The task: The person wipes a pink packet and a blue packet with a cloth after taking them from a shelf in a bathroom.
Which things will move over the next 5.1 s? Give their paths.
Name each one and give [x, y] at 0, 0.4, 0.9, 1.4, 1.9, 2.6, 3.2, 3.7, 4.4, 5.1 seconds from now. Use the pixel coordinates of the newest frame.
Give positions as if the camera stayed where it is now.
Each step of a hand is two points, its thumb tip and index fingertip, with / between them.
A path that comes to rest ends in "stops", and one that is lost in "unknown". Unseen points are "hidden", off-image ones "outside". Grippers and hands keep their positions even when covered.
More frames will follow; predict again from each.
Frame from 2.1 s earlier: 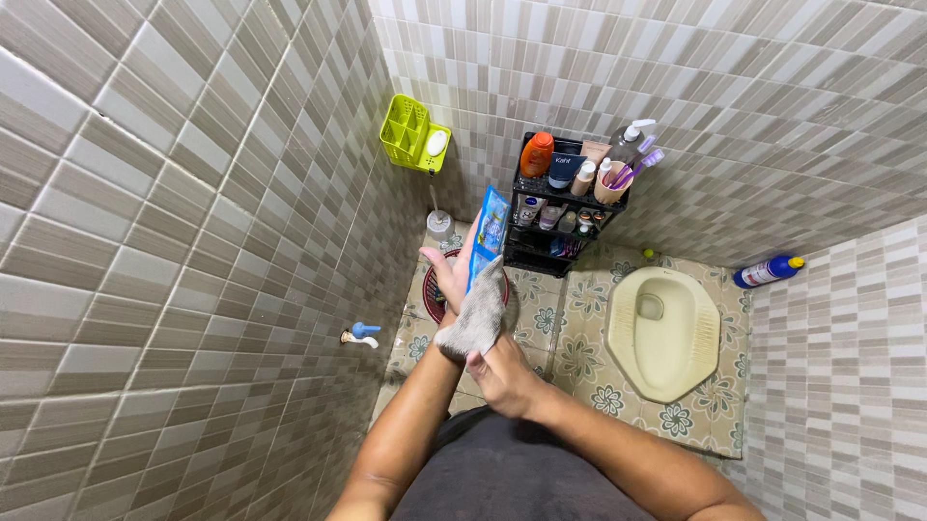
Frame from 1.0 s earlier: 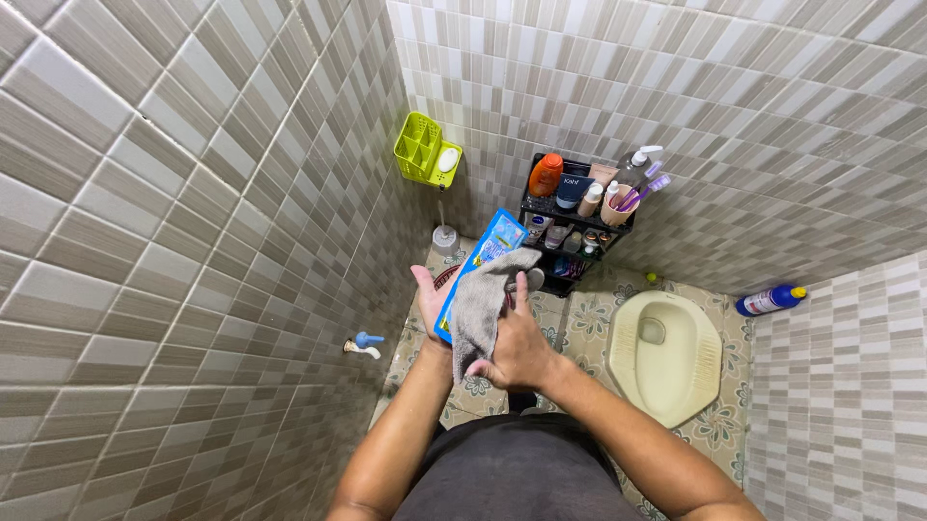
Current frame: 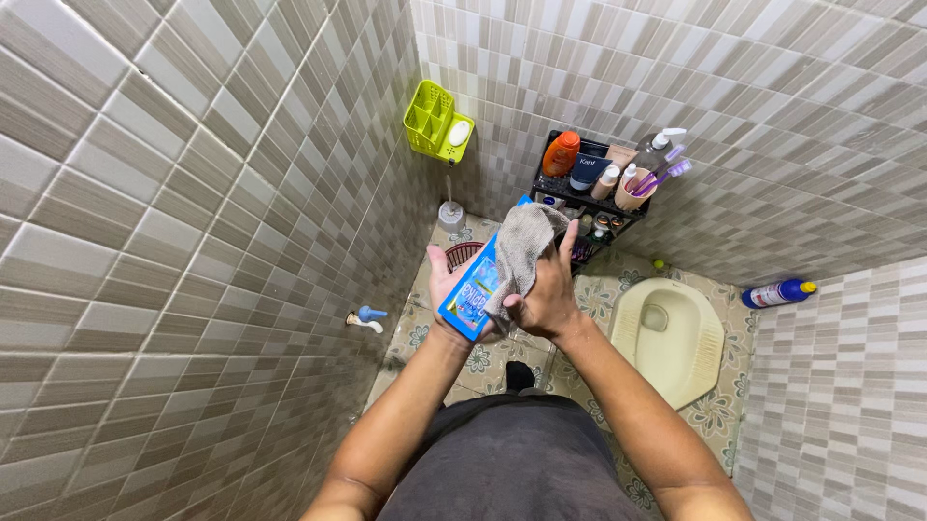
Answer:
blue sachet packet: [487, 275] [489, 251] [516, 222] [517, 280] [505, 276] [476, 267] hidden hidden hidden [553, 239]
grey cloth: [523, 253] [496, 285] [521, 270] [543, 282] [544, 272] [564, 254] [534, 271] [524, 275] [526, 260] [527, 269]
left hand: [425, 242]/[514, 235] [422, 247]/[507, 226] [482, 284]/[515, 220] [475, 296]/[499, 225] [429, 253]/[502, 229] [392, 245]/[479, 208] [470, 301]/[528, 242] [471, 297]/[525, 271] [462, 297]/[518, 263] [498, 323]/[554, 265]
right hand: [505, 303]/[501, 242] [485, 337]/[477, 273] [534, 280]/[507, 251] [528, 273]/[521, 252] [518, 275]/[518, 253] [521, 365]/[530, 291] [527, 302]/[527, 244] [536, 279]/[510, 262] [541, 269]/[498, 263] [573, 257]/[533, 247]

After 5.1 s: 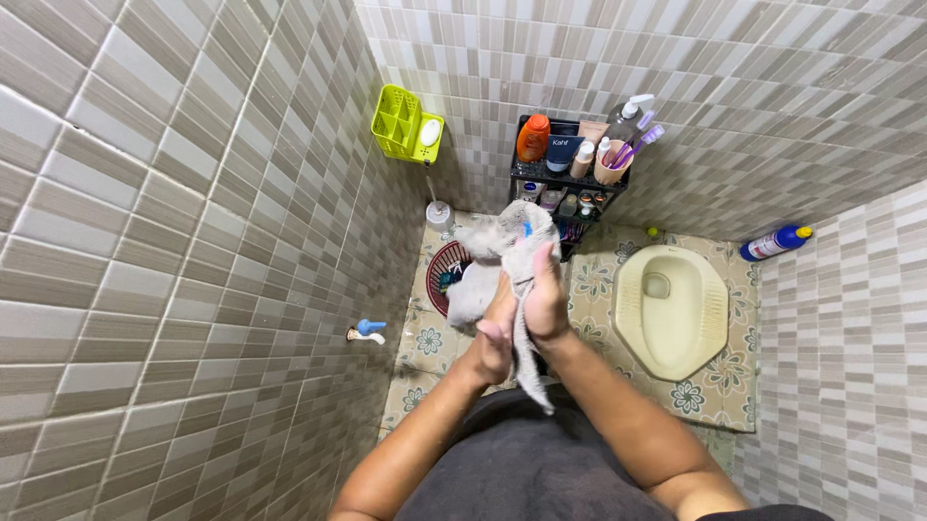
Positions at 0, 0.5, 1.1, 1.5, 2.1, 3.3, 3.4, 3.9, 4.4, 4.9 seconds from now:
blue sachet packet: [526, 230] [527, 232] [506, 281] [470, 241] [454, 251] [497, 325] [505, 333] [496, 317] [496, 314] [504, 303]
grey cloth: [507, 263] [522, 272] [482, 309] [479, 291] [527, 301] [516, 249] [514, 250] [527, 268] [534, 280] [558, 268]
left hand: [477, 325]/[529, 256] [542, 335]/[534, 249] [414, 237]/[499, 211] [393, 255]/[469, 214] [377, 247]/[456, 206] [446, 272]/[507, 249] [471, 278]/[518, 271] [449, 270]/[526, 271] [489, 317]/[524, 276] [475, 316]/[524, 277]
right hand: [550, 245]/[510, 240] [587, 232]/[529, 221] [493, 316]/[462, 321] [468, 349]/[449, 310] [510, 381]/[504, 308] [505, 271]/[505, 221] [517, 246]/[513, 213] [532, 212]/[522, 229] [541, 205]/[531, 226] [601, 194]/[570, 217]

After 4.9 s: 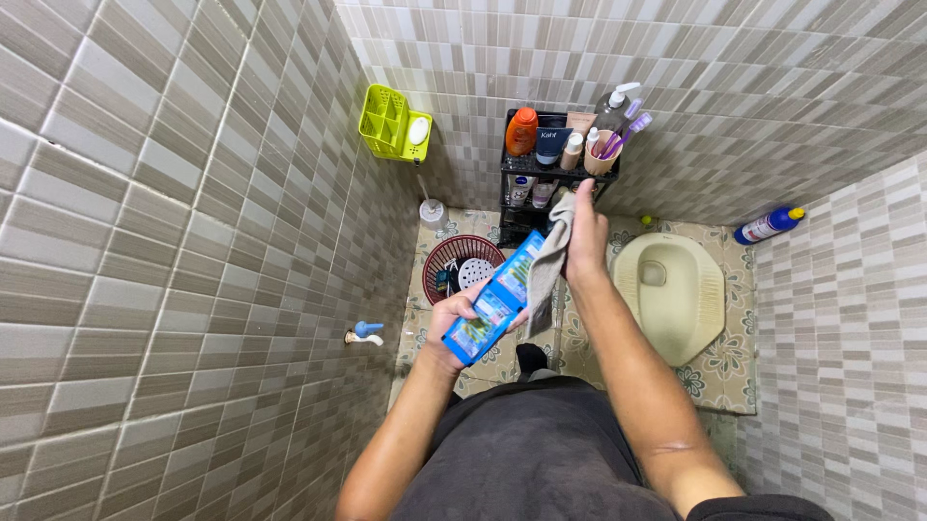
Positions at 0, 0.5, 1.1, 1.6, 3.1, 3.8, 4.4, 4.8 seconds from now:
blue sachet packet: [497, 298] [475, 270] [487, 244] [487, 312] [460, 259] [472, 264] [474, 278] [498, 276]
grey cloth: [550, 260] [489, 309] [479, 289] [513, 253] [551, 275] [531, 251] [518, 289] [527, 304]
left hand: [468, 313]/[516, 272] [407, 252]/[481, 245] [400, 249]/[487, 227] [428, 267]/[522, 263] [431, 250]/[462, 239] [431, 247]/[479, 239] [464, 269]/[481, 261] [477, 287]/[474, 276]
right hand: [590, 184]/[560, 209] [495, 344]/[482, 313] [468, 331]/[470, 266] [523, 232]/[510, 230] [565, 228]/[547, 235] [486, 277]/[489, 245] [512, 275]/[508, 273] [519, 290]/[520, 292]

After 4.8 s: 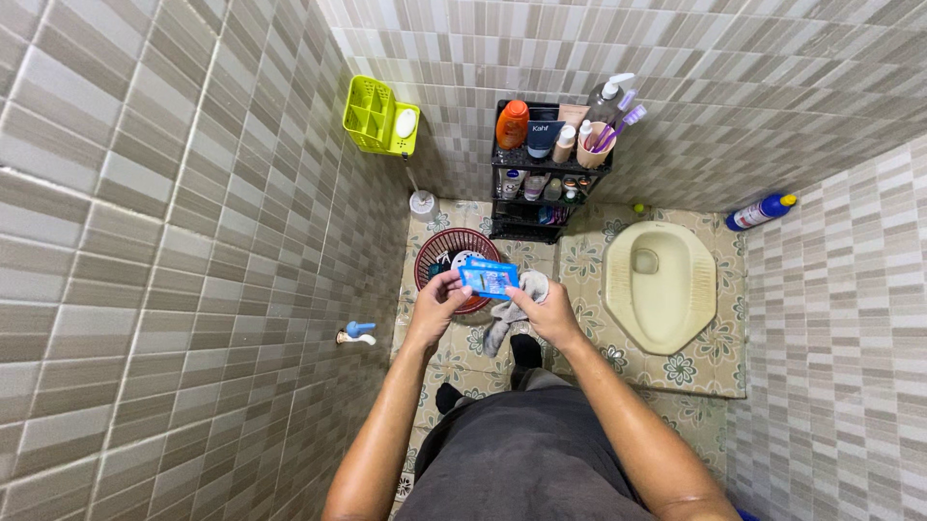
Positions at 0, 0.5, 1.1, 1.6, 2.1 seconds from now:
blue sachet packet: [488, 278] [531, 258] [535, 227] hidden hidden
grey cloth: [519, 305] [550, 274] [558, 265] [557, 257] [554, 257]
left hand: [467, 289]/[464, 277] [525, 269]/[526, 263] [539, 239]/[532, 229] [544, 212]/[542, 206] [542, 215]/[537, 210]
right hand: [510, 292]/[511, 294] [537, 276]/[539, 268] [551, 265]/[554, 262] [549, 256]/[552, 254] [547, 256]/[549, 254]

